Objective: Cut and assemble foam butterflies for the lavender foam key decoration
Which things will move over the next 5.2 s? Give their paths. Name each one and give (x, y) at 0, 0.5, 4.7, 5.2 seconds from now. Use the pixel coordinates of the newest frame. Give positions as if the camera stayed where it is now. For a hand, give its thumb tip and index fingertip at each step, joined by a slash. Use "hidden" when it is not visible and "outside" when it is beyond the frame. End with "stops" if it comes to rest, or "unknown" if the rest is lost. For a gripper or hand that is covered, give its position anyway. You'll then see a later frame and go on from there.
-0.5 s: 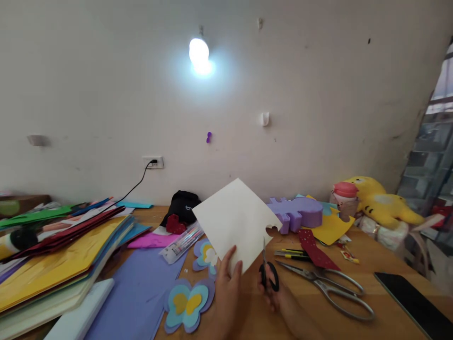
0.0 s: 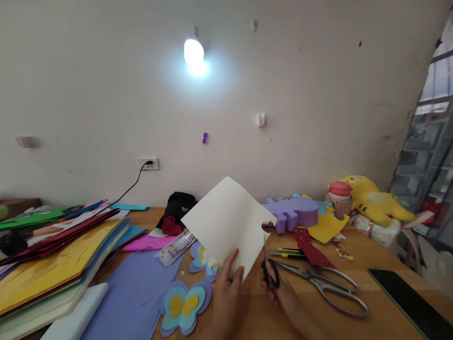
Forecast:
cream foam sheet: (229, 225) (233, 231) (228, 249) (231, 249)
black-handled scissors: (268, 265) hidden (253, 287) (255, 287)
left hand: (238, 267)/(236, 251) (238, 266)/(237, 250) (240, 260)/(238, 267) (241, 262)/(238, 278)

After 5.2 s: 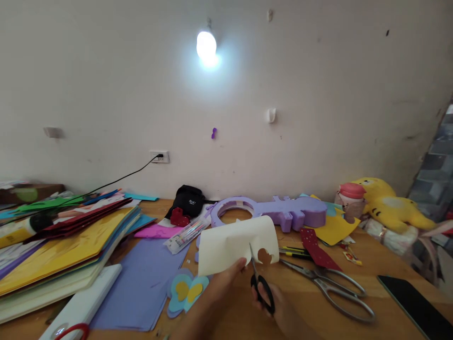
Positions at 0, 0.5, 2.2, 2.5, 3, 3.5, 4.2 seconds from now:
cream foam sheet: (236, 243) (236, 243) (245, 237) (256, 240) (256, 242) (262, 244) (268, 248)
left hand: (245, 257)/(242, 272) (243, 258)/(240, 271) (242, 259)/(242, 258) (244, 250)/(243, 240) (245, 253)/(243, 242) (246, 259)/(246, 246) (244, 266)/(248, 254)

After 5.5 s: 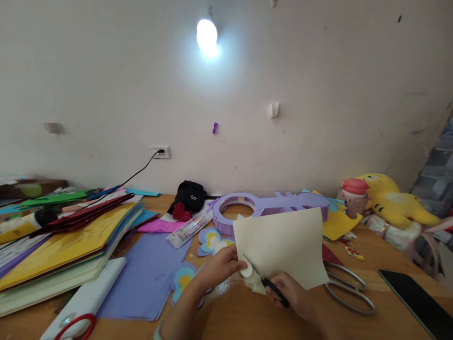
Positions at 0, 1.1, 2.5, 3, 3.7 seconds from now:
cream foam sheet: (282, 248) (266, 240) (284, 247) (288, 261) (304, 257)
black-handled scissors: (266, 281) (263, 271) (262, 279) (266, 285) (267, 275)
left hand: (249, 268)/(256, 256) (253, 249)/(251, 246) (253, 255)/(250, 266) (250, 264)/(245, 276) (253, 255)/(247, 269)
right hand: (263, 282)/(272, 301) (265, 268)/(261, 290) (262, 281)/(268, 298) (266, 284)/(272, 302) (265, 277)/(273, 296)

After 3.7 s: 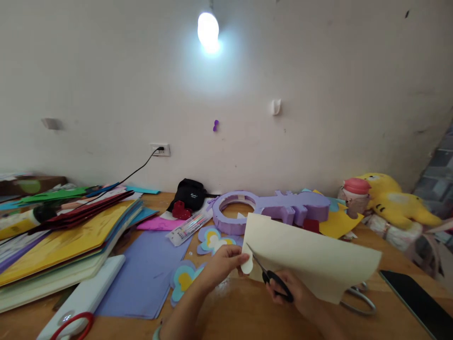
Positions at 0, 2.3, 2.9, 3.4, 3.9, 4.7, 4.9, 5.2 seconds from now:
cream foam sheet: (306, 257) (298, 266) (302, 273) (298, 268) (300, 258) (306, 269) (305, 273) (289, 249)
black-handled scissors: (268, 275) hidden hidden (282, 296) (279, 268) (263, 293) stops
small cream foam butterfly cutout: hidden hidden hidden hidden (240, 256) (240, 244) stops
left hand: (254, 255)/(247, 268) (248, 268)/(238, 274) (244, 270)/(240, 275) (248, 272)/(241, 278) (248, 249)/(241, 257) (240, 235)/(238, 253) (243, 237)/(238, 255) (244, 240)/(239, 247)

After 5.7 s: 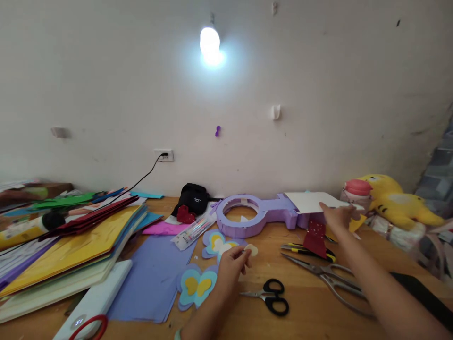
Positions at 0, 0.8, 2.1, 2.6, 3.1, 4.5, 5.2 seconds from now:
small cream foam butterfly cutout: (251, 250) (264, 263) (263, 259) (261, 261) (199, 281) (196, 286) hidden
left hand: (253, 249)/(253, 257) (266, 274)/(266, 256) (263, 258)/(263, 260) (262, 263)/(260, 264) (196, 281)/(186, 277) (186, 294)/(192, 280) (184, 292)/(197, 272)
right hand: (319, 201)/(329, 200) (261, 265)/(265, 270) (265, 263)/(266, 267) (267, 267)/(269, 271) (208, 288)/(207, 285) (203, 280)/(202, 276) (208, 281)/(202, 282)

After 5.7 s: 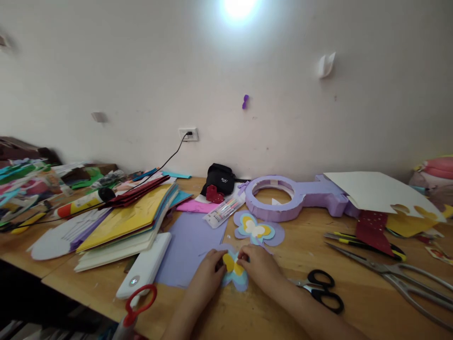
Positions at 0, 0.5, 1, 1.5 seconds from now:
left hand: (223, 268)/(232, 255) (223, 267)/(233, 251) (220, 272)/(240, 263) (220, 272)/(239, 265)

